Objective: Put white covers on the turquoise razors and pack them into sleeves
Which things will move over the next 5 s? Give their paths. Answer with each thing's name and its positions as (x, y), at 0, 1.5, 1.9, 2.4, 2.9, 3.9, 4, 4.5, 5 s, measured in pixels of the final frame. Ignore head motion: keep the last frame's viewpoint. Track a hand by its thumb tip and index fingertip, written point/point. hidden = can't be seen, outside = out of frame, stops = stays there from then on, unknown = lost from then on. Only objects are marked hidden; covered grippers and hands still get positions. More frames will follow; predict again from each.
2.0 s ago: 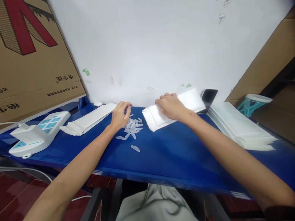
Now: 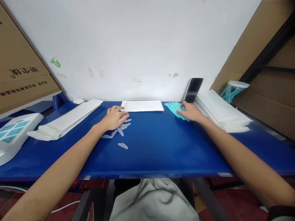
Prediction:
bunch of turquoise razors: hidden (174, 103) (153, 129) stops
pile of translucent white razor covers: (118, 126) (118, 126) (118, 126) (116, 127) (118, 127) (111, 120) stops
left hand: (129, 115)/(129, 116) (129, 114)/(128, 118) (134, 116)/(136, 117) (128, 149)/(140, 122) (131, 119)/(132, 114) (139, 123)/(135, 128) (139, 123)/(134, 129) stops
right hand: (178, 111)/(180, 107) (177, 108)/(176, 105) (159, 132)/(153, 130) (160, 135)/(153, 127) (155, 134)/(150, 125) (155, 133)/(155, 135) (155, 132)/(155, 134) (154, 132)/(153, 133) (155, 135)/(152, 136)

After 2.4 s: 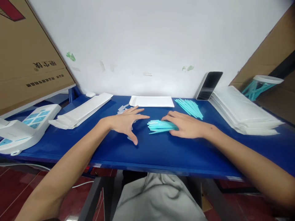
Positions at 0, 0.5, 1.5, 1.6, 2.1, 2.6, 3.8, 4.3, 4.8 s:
pile of translucent white razor covers: (125, 120) (128, 121) (121, 113) stops
left hand: (137, 143)/(149, 116) (141, 113)/(141, 109) (148, 117)/(144, 123) (148, 117)/(143, 123) (149, 116)/(143, 122) (148, 116)/(142, 122) (148, 117)/(139, 123) (148, 120)/(148, 122) (148, 120)/(148, 122)
right hand: (170, 131)/(162, 122) (165, 129)/(159, 120) (165, 129)/(164, 131) (165, 128)/(164, 130) (164, 128)/(162, 129) (165, 131)/(161, 131) (164, 135)/(161, 129) (167, 139)/(166, 135) (166, 139)/(173, 136)

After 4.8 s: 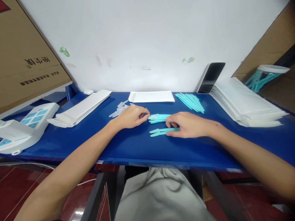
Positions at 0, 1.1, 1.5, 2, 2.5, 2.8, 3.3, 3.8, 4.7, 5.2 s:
right hand: (168, 134)/(174, 131) (168, 125)/(167, 124) (168, 127)/(170, 128) (167, 124)/(166, 126) (166, 125)/(167, 127) (165, 125)/(167, 127) (165, 128)/(165, 128) (163, 128)/(163, 129) (165, 124)/(163, 125) (166, 121)/(164, 122)

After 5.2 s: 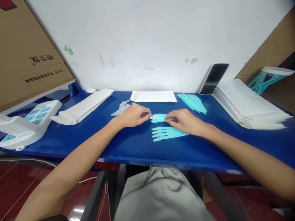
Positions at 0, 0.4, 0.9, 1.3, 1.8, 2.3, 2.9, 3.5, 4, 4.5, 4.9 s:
right hand: (167, 121)/(165, 122) (167, 122)/(167, 123) (167, 124)/(169, 126) (167, 124)/(165, 124) (166, 124)/(164, 125) (165, 127)/(165, 127) (171, 123)/(177, 128) (169, 126)/(178, 130) (166, 140)/(163, 126) stops

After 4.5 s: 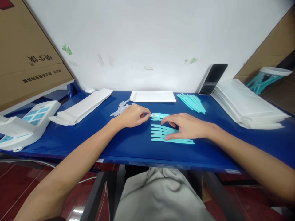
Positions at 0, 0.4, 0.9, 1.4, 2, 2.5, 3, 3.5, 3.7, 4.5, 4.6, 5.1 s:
right hand: (165, 140)/(162, 127) (165, 139)/(163, 127) (164, 136)/(163, 127) (165, 134)/(165, 128) (167, 124)/(165, 124) (167, 122)/(167, 124) (165, 124)/(168, 126) (167, 119)/(165, 118) (168, 119)/(166, 120) (168, 120)/(166, 120) (168, 119)/(166, 119) (167, 119)/(164, 117)

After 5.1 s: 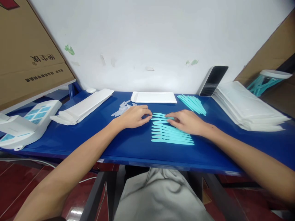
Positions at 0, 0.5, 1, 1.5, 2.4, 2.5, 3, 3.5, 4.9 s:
left hand: (151, 117)/(151, 118) (151, 117)/(151, 118) (154, 124)/(158, 117) (154, 125)/(157, 118) (155, 130)/(161, 119) (156, 130)/(161, 119) (155, 127)/(160, 114) (155, 123)/(158, 112) (154, 120)/(158, 112)
right hand: (168, 120)/(165, 118) (168, 119)/(164, 117) (167, 121)/(162, 118) (167, 122)/(161, 120) (170, 121)/(163, 120) (170, 122)/(163, 121) (166, 130)/(159, 118) (166, 138)/(158, 111) (167, 120)/(161, 110)

